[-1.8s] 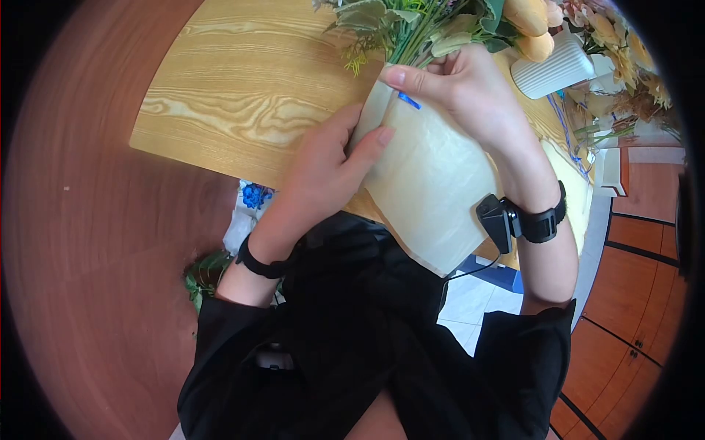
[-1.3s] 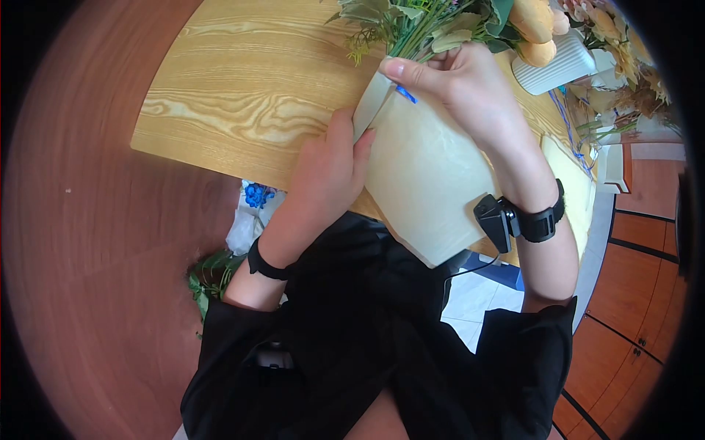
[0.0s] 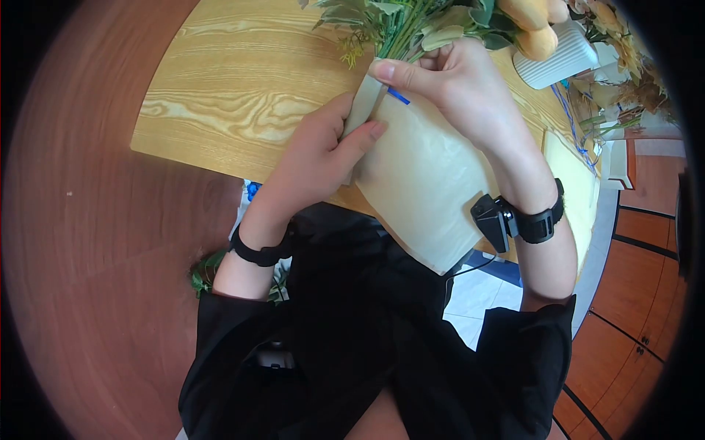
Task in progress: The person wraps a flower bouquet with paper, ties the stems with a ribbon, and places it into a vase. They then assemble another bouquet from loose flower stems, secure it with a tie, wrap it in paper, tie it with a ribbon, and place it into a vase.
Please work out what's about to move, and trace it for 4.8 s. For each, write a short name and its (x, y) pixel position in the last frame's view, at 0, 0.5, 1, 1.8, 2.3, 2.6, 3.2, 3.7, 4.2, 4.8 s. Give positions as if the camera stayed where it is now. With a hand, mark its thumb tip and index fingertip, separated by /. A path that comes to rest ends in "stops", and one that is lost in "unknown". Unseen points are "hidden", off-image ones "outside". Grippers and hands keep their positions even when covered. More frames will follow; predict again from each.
mixed flower bouquet: (413, 13) (403, 16) (402, 21) (358, 8) (376, 11) (408, 10) (433, 25) (447, 55) (454, 56) (473, 64)
cream wrapping paper sheet: (419, 176) (418, 181) (417, 166) (418, 186) (382, 245) (411, 288) (271, 256) (277, 250) (286, 195) (349, 173)
left hand: (378, 126)/(378, 114) (387, 115)/(386, 102) (377, 116)/(380, 104) (360, 98)/(363, 86) (379, 117)/(383, 102) (399, 130)/(418, 117) (409, 133)/(444, 150) (400, 169)/(436, 192) (382, 145)/(420, 167) (389, 141)/(447, 172)
right hand: (378, 71)/(410, 97) (373, 78)/(407, 101) (379, 100)/(391, 102) (455, 174)/(464, 176) (459, 174)/(430, 171) (418, 114)/(394, 95) (430, 140)/(399, 144) (430, 181)/(412, 165) (428, 148)/(399, 133) (446, 128)/(416, 115)

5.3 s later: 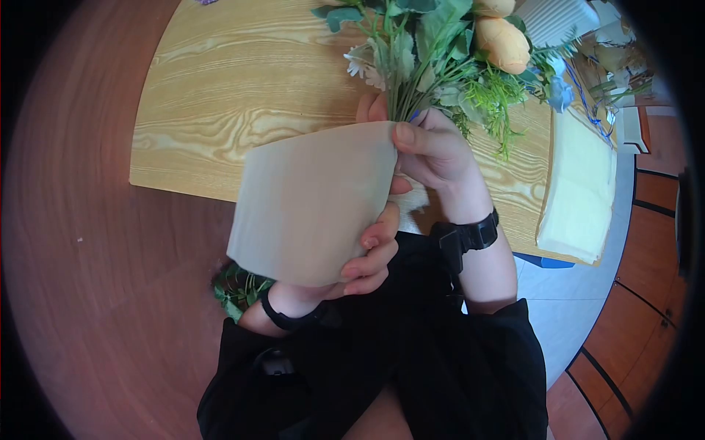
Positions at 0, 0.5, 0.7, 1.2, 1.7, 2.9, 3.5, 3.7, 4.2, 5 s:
mixed flower bouquet: (430, 49) (430, 47) (435, 43) (445, 38) (468, 33) (465, 16) outside outside (294, 28) (295, 51)
cream wrapping paper sheet: (314, 203) (316, 198) (310, 189) (263, 122) (285, 95) (288, 113) (338, 147) (340, 182) (383, 206) (383, 275)
left hand: (323, 179)/(407, 182) (356, 221)/(385, 198) (346, 236)/(357, 236) (338, 186)/(344, 134) (334, 135)/(330, 100) (351, 134)/(327, 117) (300, 110)/(299, 81) (266, 115)/(285, 79) (278, 138)/(279, 107) (292, 202)/(285, 168)
right hand: (399, 129)/(373, 128) (395, 121)/(370, 118) (393, 111)/(366, 113) (368, 93)/(350, 98) (362, 99)/(360, 80) (350, 118)/(364, 71) (370, 106)/(366, 61) (385, 126)/(373, 101) (451, 157)/(448, 159) (453, 266)/(452, 268)

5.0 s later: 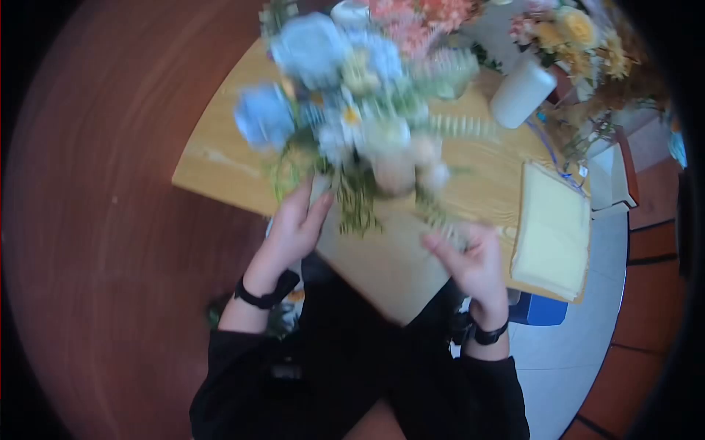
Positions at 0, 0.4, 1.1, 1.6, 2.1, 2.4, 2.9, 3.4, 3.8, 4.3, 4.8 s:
mixed flower bouquet: (347, 110) (271, 131) (293, 112) (340, 94) (359, 89) (356, 87) (354, 87) (347, 91) (357, 93) stops
cream wrapping paper sheet: (380, 253) (333, 253) (339, 225) (371, 172) (353, 157) (352, 158) (352, 157) (353, 165) (346, 152) (348, 154) (350, 157)
left hand: (326, 199)/(325, 179) (283, 207)/(290, 192) (305, 188)/(310, 176) (338, 172)/(325, 151) (357, 169)/(342, 144) (356, 167)/(338, 142) (353, 164)/(333, 139) (350, 158)/(331, 137) (357, 158)/(334, 137) stops
right hand: (427, 242)/(428, 247) (346, 212)/(354, 219) (334, 170)/(340, 178) (369, 209)/(359, 183) (357, 147)/(360, 135) (353, 142)/(358, 132) (354, 145)/(362, 137) (360, 148)/(363, 134) (349, 139)/(354, 133) (350, 138)/(356, 132) (358, 144)/(364, 136)

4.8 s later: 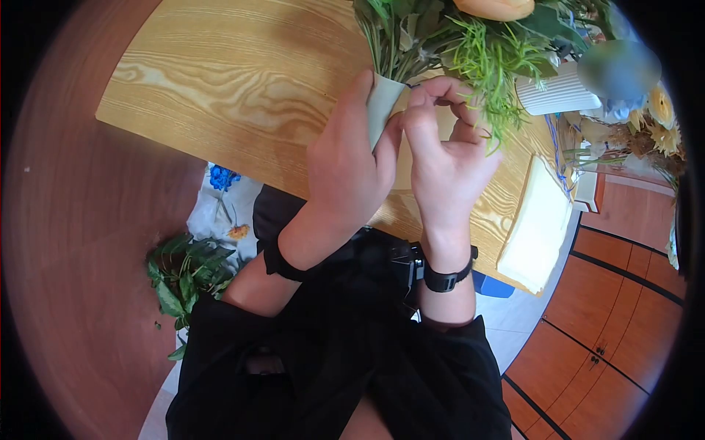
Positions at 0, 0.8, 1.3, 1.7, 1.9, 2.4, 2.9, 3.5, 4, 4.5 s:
mixed flower bouquet: (441, 22) (403, 44) (409, 27) (376, 6) outside outside outside (406, 14) (470, 32) (486, 93)
cream wrapping paper sheet: (388, 110) (401, 175) (412, 192) (402, 178) (436, 148) (456, 195) (503, 219) (501, 199) (386, 240) (401, 252)
left hand: (396, 118)/(363, 73) (391, 118)/(378, 88) (401, 118)/(397, 90) (376, 115)/(375, 100) (375, 97)/(374, 84) (454, 130)/(450, 96) (422, 117)/(413, 77) (406, 119)/(405, 91) (456, 135)/(456, 156) (476, 166)/(463, 236)
right hand: (412, 96)/(424, 86) (425, 109)/(434, 96) (419, 121)/(421, 109) (456, 150)/(467, 130) (498, 216)/(505, 210) (436, 192)/(432, 165) (586, 248)/(544, 172) (570, 204)/(557, 198) (501, 200)/(491, 182) (490, 173)/(470, 153)

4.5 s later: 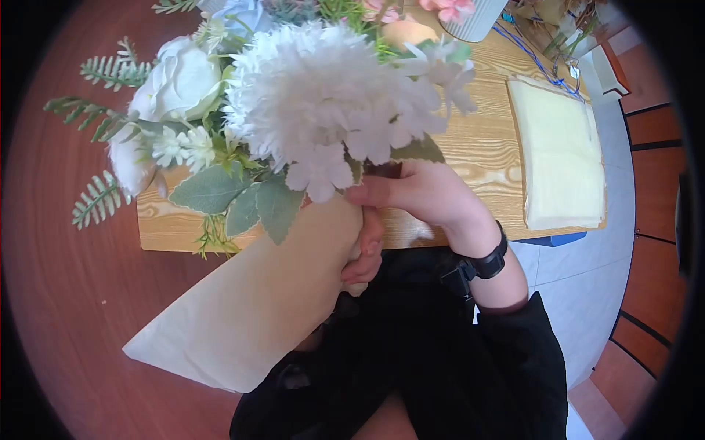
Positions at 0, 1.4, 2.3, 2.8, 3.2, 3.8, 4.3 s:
mixed flower bouquet: (292, 121) (335, 83) (254, 125) (258, 126) (256, 125) (261, 122) (265, 119)
cream wrapping paper sheet: (264, 297) (229, 187) (241, 274) (250, 281) (254, 279) (252, 284) (264, 278)
left hand: (313, 195)/(363, 251) (312, 249)/(301, 213) (227, 248)/(213, 221) (244, 244)/(236, 216) (237, 228)/(240, 208) (242, 223)/(248, 203) (248, 215)/(246, 195)
right hand: (351, 181)/(337, 170) (296, 172)/(296, 178) (249, 227)/(252, 213) (252, 222)/(255, 202) (256, 217)/(258, 209) unknown

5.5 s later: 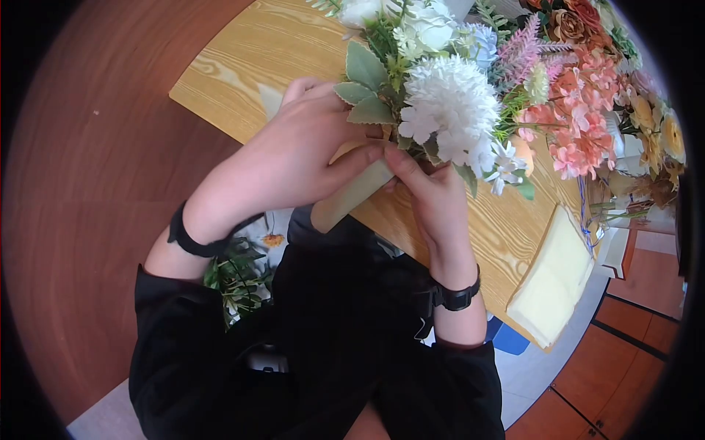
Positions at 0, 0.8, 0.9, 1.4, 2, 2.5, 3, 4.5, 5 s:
mixed flower bouquet: (468, 101) (458, 96) (456, 95) (448, 95) (439, 95) (437, 94) (440, 96) (454, 87) (451, 73)
cream wrapping paper sheet: (347, 196) (329, 200) (329, 199) (323, 199) (323, 198) (320, 197) (323, 199) (319, 113) (356, 128)
left hand: (370, 153)/(380, 130) (372, 152)/(372, 123) (371, 150)/(371, 127) (372, 150)/(376, 120) (373, 150)/(383, 119) (372, 144)/(388, 127) (376, 155)/(386, 121) (370, 158)/(376, 125) (356, 137)/(358, 108)
right hand: (393, 151)/(391, 134) (387, 146)/(380, 142) (389, 146)/(382, 141) (383, 148)/(381, 140) (381, 147)/(373, 144) (379, 148)/(373, 144) (382, 148)/(377, 147) (383, 122)/(378, 119) (365, 129)/(372, 103)

